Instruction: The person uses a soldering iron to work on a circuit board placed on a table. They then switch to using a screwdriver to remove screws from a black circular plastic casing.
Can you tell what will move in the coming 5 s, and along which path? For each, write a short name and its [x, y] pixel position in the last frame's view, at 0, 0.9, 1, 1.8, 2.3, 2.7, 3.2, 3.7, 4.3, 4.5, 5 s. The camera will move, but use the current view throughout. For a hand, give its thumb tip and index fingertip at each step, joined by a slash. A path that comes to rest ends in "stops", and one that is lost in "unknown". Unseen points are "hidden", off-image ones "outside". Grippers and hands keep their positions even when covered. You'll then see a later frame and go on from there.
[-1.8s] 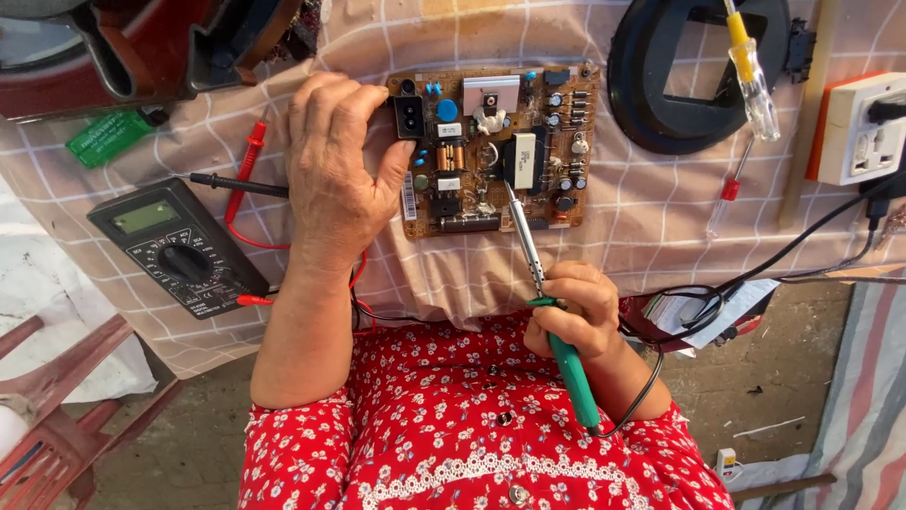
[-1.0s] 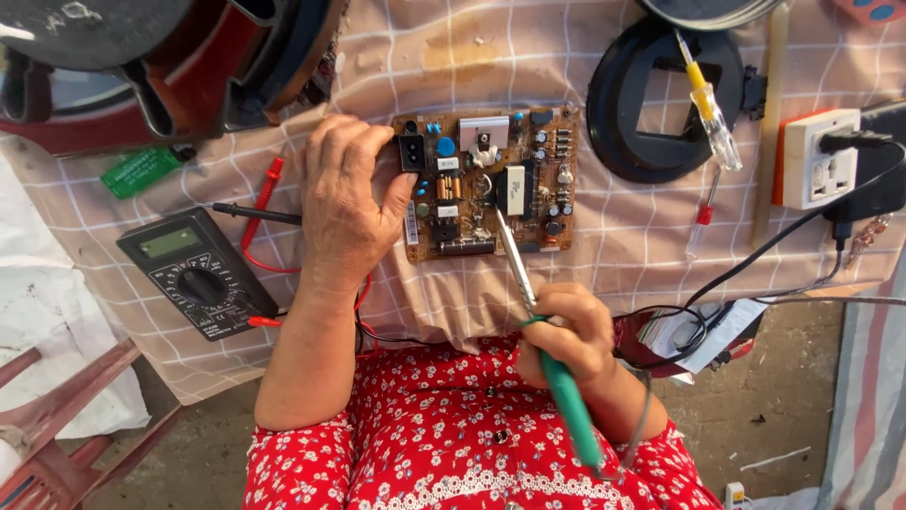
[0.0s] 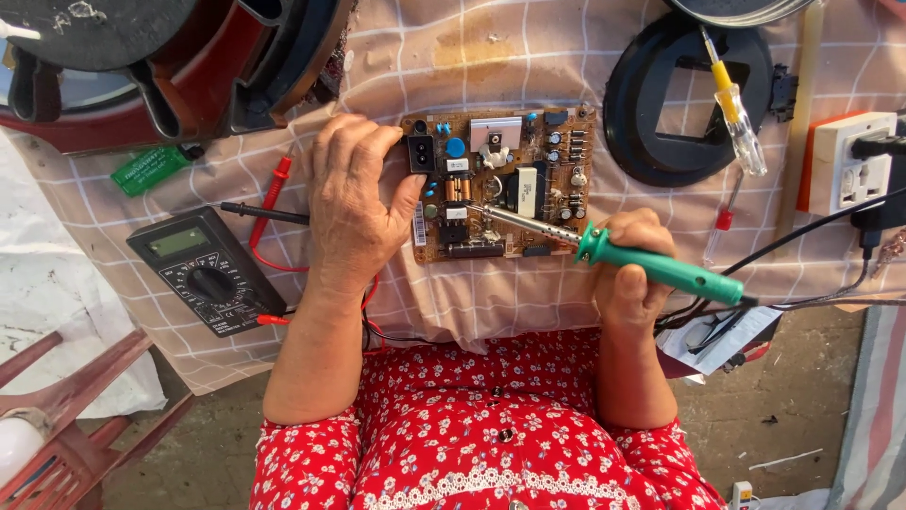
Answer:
green-handled soldering iron: [600, 248] [607, 264] [600, 266] [560, 285] [511, 330] [592, 309] [605, 278] [609, 233] [642, 256] [677, 226] [664, 195]
right hand: [636, 270]/[623, 241] [665, 287]/[675, 271] [652, 293]/[664, 278] [597, 324]/[618, 315] [520, 379]/[536, 386] [631, 359]/[649, 348] [654, 302]/[668, 292] [666, 233]/[669, 215] [709, 278]/[723, 262] [737, 252]/[753, 242] [724, 214]/[732, 196]

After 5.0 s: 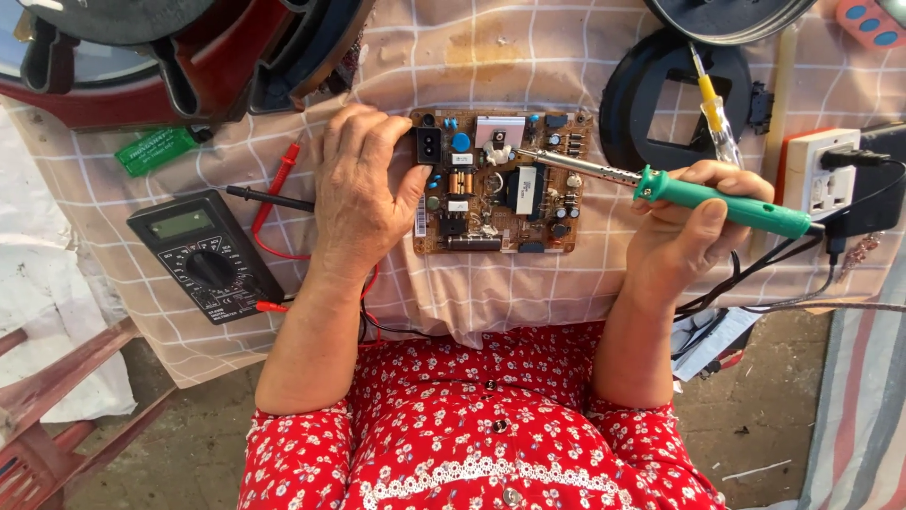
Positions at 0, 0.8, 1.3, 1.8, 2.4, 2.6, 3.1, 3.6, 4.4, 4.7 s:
green-handled soldering iron: [661, 187] [587, 261] [536, 270] [565, 244] [675, 199] [654, 212] [720, 203] [746, 135] [825, 141] [794, 140]
right hand: [717, 202]/[723, 188] [607, 315]/[642, 304] [540, 325]/[558, 327] [581, 294]/[605, 284] [722, 228]/[738, 219] [691, 250]/[710, 245] [779, 234]/[791, 222] [800, 126]/[811, 119] [830, 122]/[814, 118] [793, 121]/[778, 121]

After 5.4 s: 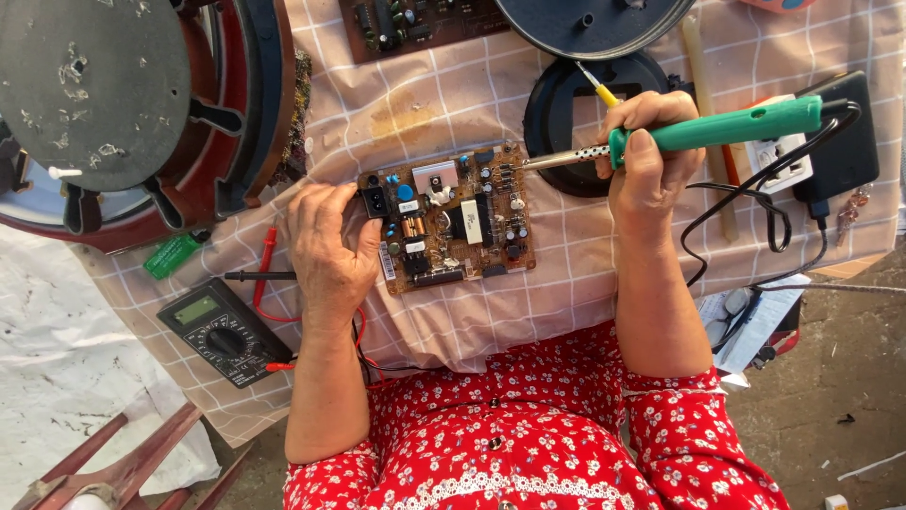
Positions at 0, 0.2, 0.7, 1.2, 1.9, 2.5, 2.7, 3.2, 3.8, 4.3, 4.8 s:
green-handled soldering iron: [651, 142] [650, 141] [651, 149] [670, 151] [651, 147] [647, 164] [648, 156] [639, 173] [657, 214] [643, 210] [637, 216]
right hand: [640, 128]/[635, 125] [636, 127]/[635, 125] [635, 139]/[630, 130] [659, 137]/[654, 132] [633, 136]/[632, 131] [627, 156]/[628, 148] [629, 145]/[628, 138] [614, 170]/[612, 160] [659, 207]/[649, 199] [644, 208]/[640, 197] [634, 218]/[634, 208]

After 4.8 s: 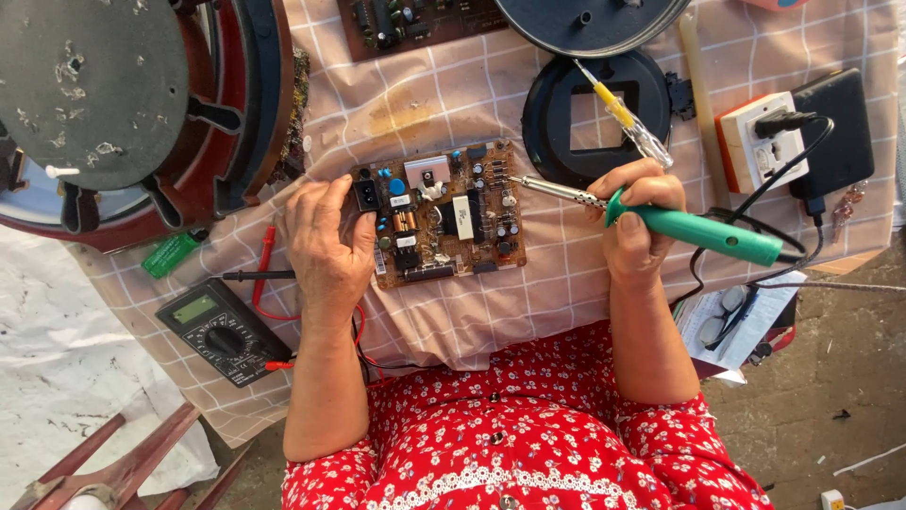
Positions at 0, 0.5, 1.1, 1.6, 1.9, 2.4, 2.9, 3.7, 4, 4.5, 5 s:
green-handled soldering iron: [634, 214] [632, 220] [619, 245] [577, 271] [557, 278] [554, 280] [550, 276] [566, 255] [599, 239] [613, 213] [607, 220]
right hand: [631, 216]/[631, 206] [624, 223]/[625, 212] [614, 251]/[615, 241] [555, 274]/[565, 268] [537, 273]/[543, 282] [538, 270]/[539, 287] [532, 276]/[537, 281] [551, 257]/[555, 251] [591, 246]/[591, 240] [610, 213]/[602, 209] [596, 224]/[594, 213]

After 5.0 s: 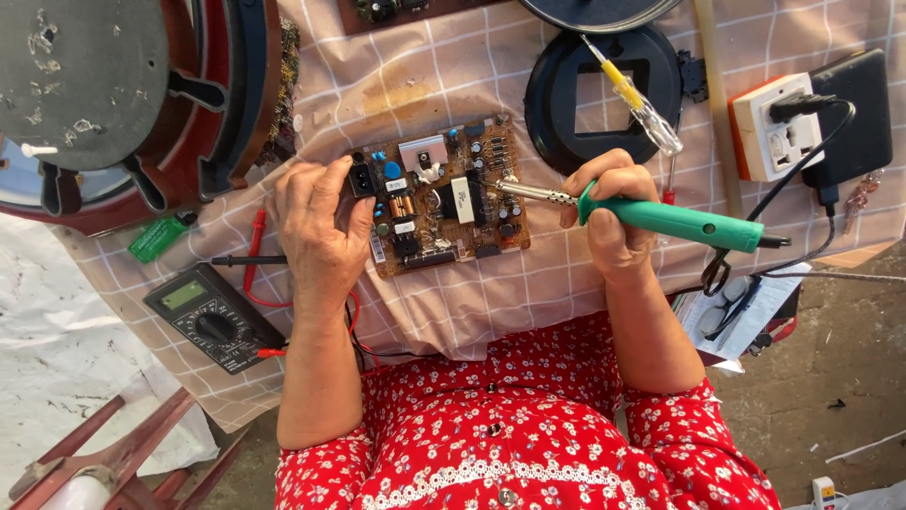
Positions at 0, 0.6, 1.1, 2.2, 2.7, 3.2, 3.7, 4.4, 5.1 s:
green-handled soldering iron: [612, 208] [621, 207] [616, 191] [623, 176] [629, 193] [624, 192] [621, 190] [621, 191] [663, 180]
right hand: [600, 213]/[598, 201] [618, 212]/[618, 198] [616, 195]/[614, 182] [629, 175]/[621, 166] [629, 193]/[625, 182] [623, 194]/[618, 183] [613, 199]/[612, 178] [615, 211]/[618, 185] [661, 183]/[662, 170]

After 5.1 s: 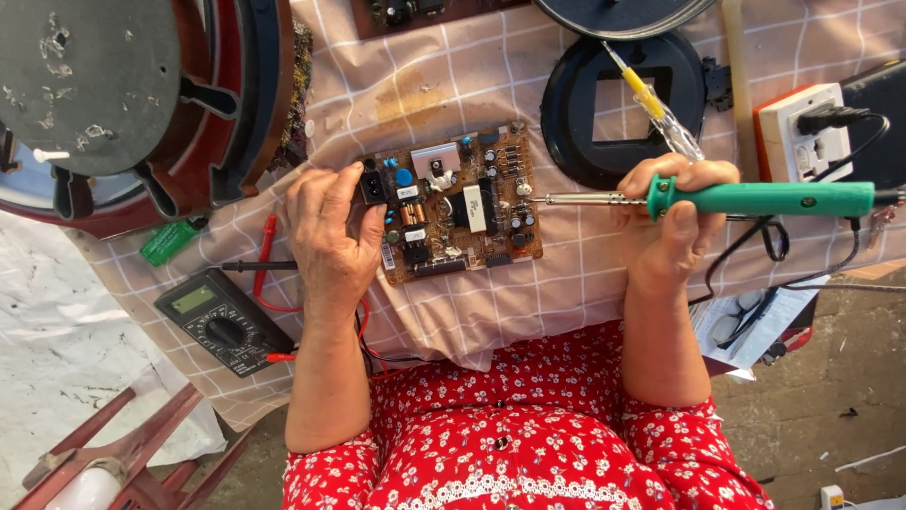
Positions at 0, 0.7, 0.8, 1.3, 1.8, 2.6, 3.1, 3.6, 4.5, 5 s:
green-handled soldering iron: [687, 198] [672, 181] [670, 181] [673, 190] [664, 178] [647, 182] [640, 193] [635, 239] [599, 298] [601, 295]
right hand: [685, 203]/[685, 187] [686, 186]/[675, 168] [686, 189]/[673, 168] [684, 201]/[673, 178] [682, 188]/[667, 165] [660, 189]/[648, 173] [647, 210]/[636, 186] [629, 254]/[636, 233] [603, 322]/[598, 315] [604, 324]/[599, 312]

